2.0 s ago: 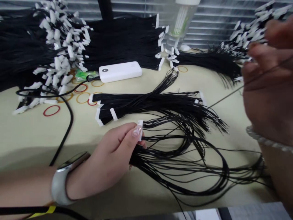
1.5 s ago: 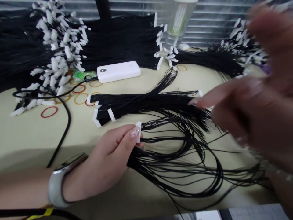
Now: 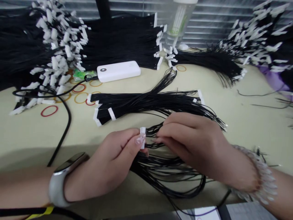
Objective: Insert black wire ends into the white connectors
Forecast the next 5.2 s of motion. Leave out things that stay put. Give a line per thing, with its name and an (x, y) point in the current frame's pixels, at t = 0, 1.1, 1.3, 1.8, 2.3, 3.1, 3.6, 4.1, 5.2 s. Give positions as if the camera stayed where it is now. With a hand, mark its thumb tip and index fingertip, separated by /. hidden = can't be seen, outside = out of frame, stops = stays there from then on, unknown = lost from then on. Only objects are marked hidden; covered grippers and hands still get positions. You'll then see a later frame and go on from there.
black wire harness with white connectors: (158, 162) (149, 148) (147, 148) (144, 155) (143, 155) (142, 157) (157, 146) (161, 149) (155, 153)
left hand: (142, 136)/(142, 154) (132, 121)/(136, 133) (132, 122)/(138, 133) (136, 127)/(138, 142) (137, 129)/(135, 145) (137, 130)/(136, 147) (131, 123)/(138, 136) (132, 124)/(136, 140) (134, 124)/(137, 143)

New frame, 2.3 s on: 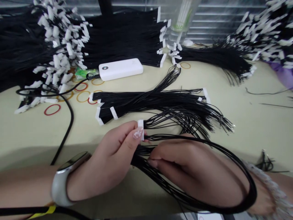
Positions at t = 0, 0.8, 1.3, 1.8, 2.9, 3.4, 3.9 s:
black wire harness with white connectors: (146, 156) (145, 158) (161, 147) (165, 151) (159, 155) stops
left hand: (140, 129)/(138, 145) (139, 130)/(139, 148) (134, 122)/(141, 136) (135, 124)/(139, 141) (137, 125)/(140, 143) (136, 125)/(139, 143) (137, 127)/(140, 147)
right hand: (156, 163)/(163, 174) (155, 163)/(161, 176) (186, 124)/(183, 127) (276, 49)/(272, 23) (178, 135)/(175, 135) (176, 135)/(173, 136) (179, 133)/(176, 138)

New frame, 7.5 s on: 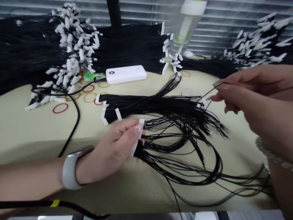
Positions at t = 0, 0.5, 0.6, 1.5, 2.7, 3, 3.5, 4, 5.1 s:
black wire harness with white connectors: (163, 151) (164, 153) (164, 152) (162, 151) (162, 165) (164, 161) (162, 153) (157, 148) (161, 147)
left hand: (137, 126)/(140, 141) (142, 125)/(143, 144) (142, 125)/(142, 144) (143, 125)/(142, 144) (150, 139)/(149, 155) (148, 135)/(146, 153) (144, 124)/(144, 140) (139, 119)/(140, 134) (141, 124)/(143, 139)
right hand: (220, 87)/(217, 83) (265, 64)/(289, 50) (248, 75)/(261, 56) (177, 133)/(182, 140) (168, 144)/(164, 148) (173, 136)/(176, 135) (178, 146)/(206, 140) (175, 153)/(178, 158) (183, 137)/(187, 143)

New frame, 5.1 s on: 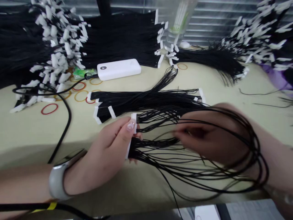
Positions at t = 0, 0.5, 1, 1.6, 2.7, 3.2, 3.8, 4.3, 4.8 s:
black wire harness with white connectors: (156, 145) (159, 149) (160, 150) (162, 152) (157, 157) (156, 157) (156, 163) (156, 169) (154, 174)
left hand: (134, 122)/(137, 138) (136, 123)/(140, 140) (135, 123)/(138, 138) (136, 119)/(136, 139) (136, 121)/(136, 143) (137, 121)/(138, 142) (139, 130)/(138, 150) (142, 135)/(140, 154) (145, 142)/(140, 161)

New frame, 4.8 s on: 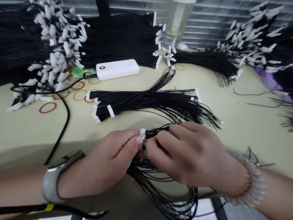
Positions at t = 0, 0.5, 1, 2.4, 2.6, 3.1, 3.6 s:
black wire harness with white connectors: (151, 168) (153, 150) (147, 145) (158, 147) (159, 148) (155, 157) (156, 158)
left hand: (142, 138)/(137, 157) (133, 120)/(133, 138) (131, 117)/(131, 134) (135, 123)/(135, 142) (135, 125)/(137, 143) (139, 130)/(141, 147) (139, 133)/(139, 149)
right hand: (154, 148)/(153, 146) (170, 135)/(191, 127) unknown

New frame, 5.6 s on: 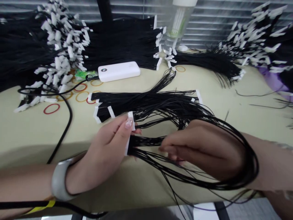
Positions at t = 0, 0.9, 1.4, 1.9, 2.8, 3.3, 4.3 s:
black wire harness with white connectors: (151, 145) (143, 152) (160, 149) (160, 150) (156, 155) (156, 159) (153, 163)
left hand: (131, 120)/(133, 135) (135, 128)/(131, 146) (136, 126)/(138, 143) (137, 125)/(138, 145) (137, 125)/(136, 147) (139, 128)/(137, 149) (141, 132)/(140, 151)
right hand: (166, 148)/(174, 161) (150, 156)/(156, 167) (203, 103)/(201, 103) unknown

